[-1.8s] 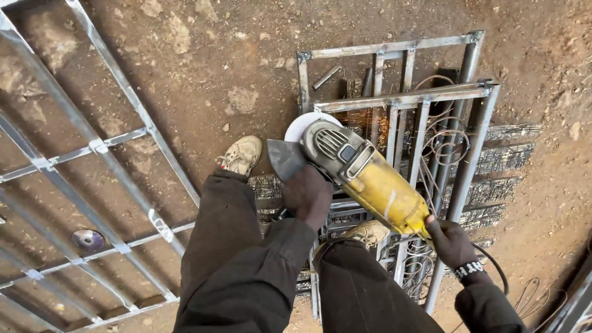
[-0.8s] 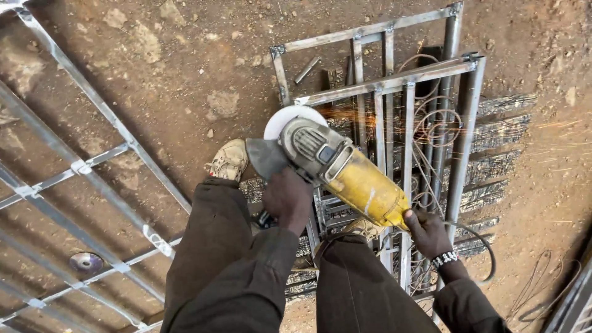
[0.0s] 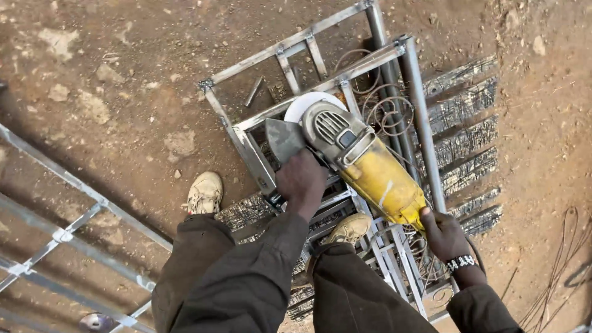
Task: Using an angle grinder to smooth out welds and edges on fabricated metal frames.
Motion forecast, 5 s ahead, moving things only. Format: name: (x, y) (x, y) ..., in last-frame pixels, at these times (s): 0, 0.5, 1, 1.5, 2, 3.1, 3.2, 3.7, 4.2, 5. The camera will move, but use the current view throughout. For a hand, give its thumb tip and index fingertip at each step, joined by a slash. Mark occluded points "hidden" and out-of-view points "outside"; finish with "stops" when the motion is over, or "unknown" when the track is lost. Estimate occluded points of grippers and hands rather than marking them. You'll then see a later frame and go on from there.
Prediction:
yellow angle grinder: (364, 162) (351, 165) (359, 160) (331, 173) (333, 168) (347, 161) (344, 170) (345, 159) (330, 171) (326, 175)
gray metal scraper: (285, 141) (287, 130) (301, 114) (274, 118) (281, 111) (286, 115) (280, 125) (284, 114) (271, 116) (275, 110)
left hand: (310, 170)/(313, 173) (319, 162)/(318, 168) (312, 159)/(302, 162) (294, 153)/(283, 156) (297, 153)/(289, 153) (309, 163)/(303, 155) (318, 167)/(304, 161) (305, 160)/(299, 156) (297, 154)/(289, 157) (281, 151)/(280, 158)
right hand: (419, 210)/(420, 233) (402, 215)/(393, 232) (394, 228)/(384, 242) (367, 239)/(358, 253) (364, 239)/(357, 246) (394, 233)/(388, 250) (396, 231)/(390, 259) (391, 233)/(384, 249) (368, 240)/(360, 262) (351, 244)/(344, 268)

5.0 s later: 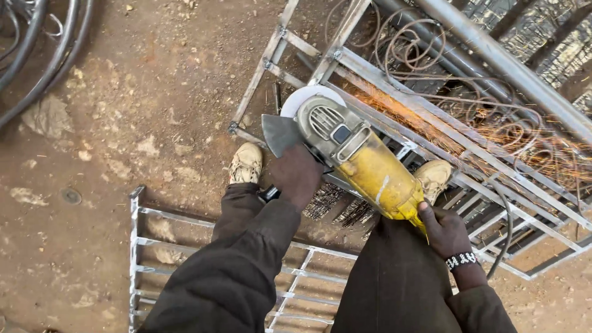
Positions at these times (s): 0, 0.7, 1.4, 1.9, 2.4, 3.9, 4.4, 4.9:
yellow angle grinder: (361, 155) (351, 150) (358, 162) (356, 153) (360, 137) (378, 134) (409, 116) (413, 105)
gray metal scraper: (280, 133) (274, 126) (276, 146) (278, 135) (284, 109) (302, 106) (318, 113) (317, 104)
left hand: (302, 164)/(305, 169) (301, 157)/(302, 163) (310, 174)/(310, 178) (309, 165)/(308, 170) (314, 143)/(309, 150) (333, 142)/(331, 140) (366, 130)/(358, 131) (358, 128)/(354, 134)
right hand: (422, 205)/(425, 228) (411, 198)/(413, 218) (422, 203)/(419, 216) (416, 203)/(416, 203) (412, 195)/(410, 195) (446, 192)/(444, 199) (503, 158)/(506, 177) (512, 146)/(531, 183)

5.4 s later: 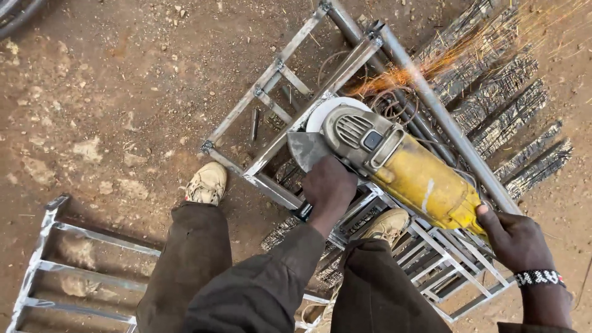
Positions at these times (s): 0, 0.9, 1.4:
yellow angle grinder: (395, 162) (362, 174) (339, 186)
gray metal scraper: (308, 150) (279, 153) (262, 167)
left hand: (349, 178)/(344, 182) (313, 183)/(315, 186) (301, 196)/(293, 199)
right hand: (477, 209)/(480, 231) (418, 223)/(415, 248) (397, 228)/(407, 250)

